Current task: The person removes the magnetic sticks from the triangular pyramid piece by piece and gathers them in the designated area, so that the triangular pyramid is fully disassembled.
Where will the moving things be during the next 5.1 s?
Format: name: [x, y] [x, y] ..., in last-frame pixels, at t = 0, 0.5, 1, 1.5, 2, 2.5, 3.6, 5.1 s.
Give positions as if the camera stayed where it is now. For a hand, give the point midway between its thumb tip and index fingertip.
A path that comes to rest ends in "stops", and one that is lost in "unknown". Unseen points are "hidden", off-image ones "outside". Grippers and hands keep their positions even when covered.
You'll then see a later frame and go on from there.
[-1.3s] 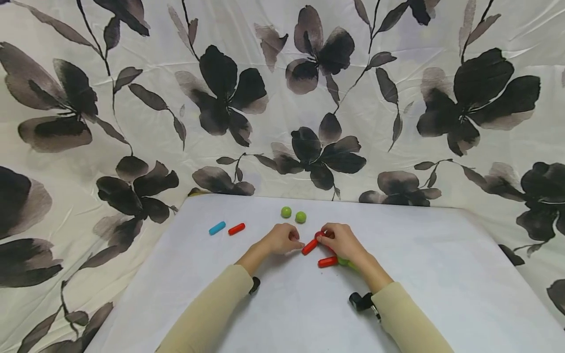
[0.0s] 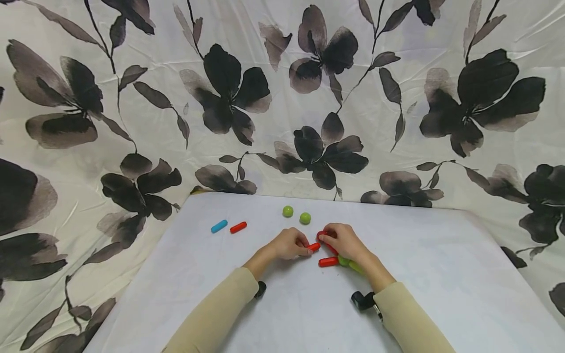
red magnetic stick: [313, 248] [304, 248] [274, 247] [232, 244] [209, 241] stops
red magnetic stick: [328, 262] [328, 262] [328, 262] [328, 262] [328, 262] [331, 263] [332, 263] [333, 272]
left hand: [302, 249] [295, 250] [266, 249] [224, 247] [202, 243] [201, 243] [292, 246] [304, 240]
right hand: [312, 235] [312, 234] [312, 234] [312, 234] [312, 234] [311, 236] [320, 246] [316, 254]

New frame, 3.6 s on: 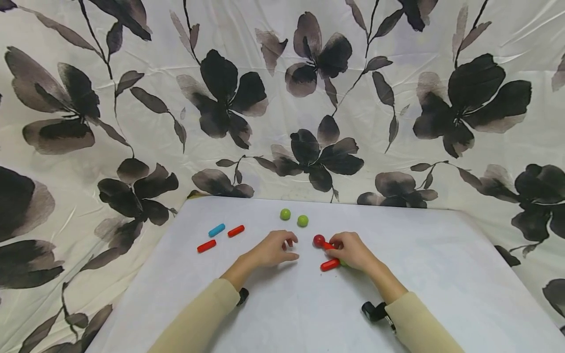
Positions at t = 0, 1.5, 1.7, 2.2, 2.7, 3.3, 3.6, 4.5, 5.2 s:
red magnetic ball: [319, 241] [309, 240] [309, 239] [324, 225] [323, 220] stops
red magnetic stick: [331, 247] [327, 254] [328, 254] [327, 255] [327, 255] [327, 257] [327, 257] [328, 258] [323, 255]
left hand: [290, 248] [302, 243] [301, 240] [315, 224] [313, 218] [307, 249] [314, 255] [317, 259] [312, 256]
right hand: [318, 247] [314, 255] [315, 256] [314, 256] [313, 256] [325, 254] [332, 259] stops

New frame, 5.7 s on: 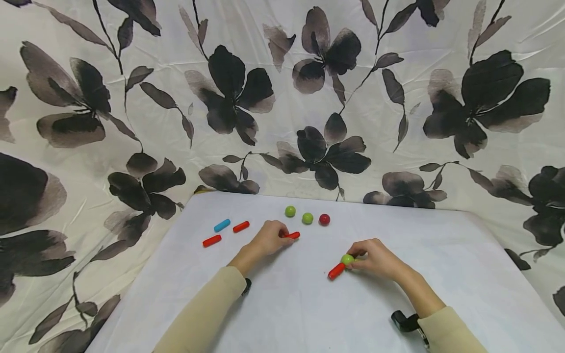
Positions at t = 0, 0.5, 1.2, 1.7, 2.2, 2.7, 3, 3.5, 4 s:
red magnetic stick: [291, 236] [263, 224] stops
red magnetic stick: [336, 271] [336, 270] [336, 269] [335, 269] [335, 266] [335, 265] [335, 265] [336, 265] [322, 266]
left hand: [283, 239] [255, 226] [255, 224] [292, 255] [321, 269] [323, 268] [324, 268] [323, 267] [310, 269]

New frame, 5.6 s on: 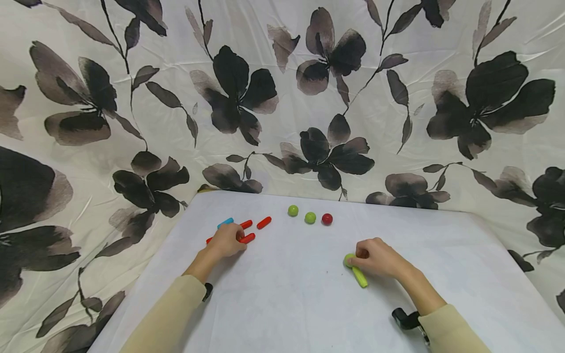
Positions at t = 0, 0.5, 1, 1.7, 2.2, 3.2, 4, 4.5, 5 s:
lime green magnetic stick: [360, 277] [359, 277] [351, 278] [338, 266] [339, 262] [305, 261] [236, 256] [221, 251] [224, 249]
left hand: [238, 242] [237, 237] [266, 248] [315, 269] [327, 264] [295, 263] [229, 257] [214, 254] [215, 253]

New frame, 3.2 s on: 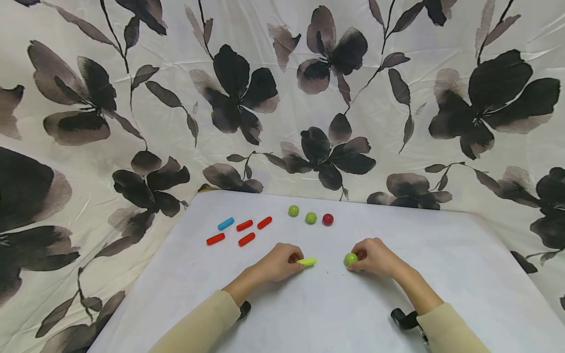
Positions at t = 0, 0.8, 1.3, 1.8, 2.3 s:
green magnetic ball: [350, 259] [351, 259] [350, 259] [351, 259] [359, 240]
lime green magnetic stick: [305, 262] [236, 256] [221, 251] stops
left hand: [296, 263] [229, 257] [214, 253] stops
right hand: [340, 261] [340, 262] [340, 262] [340, 262] [348, 241]

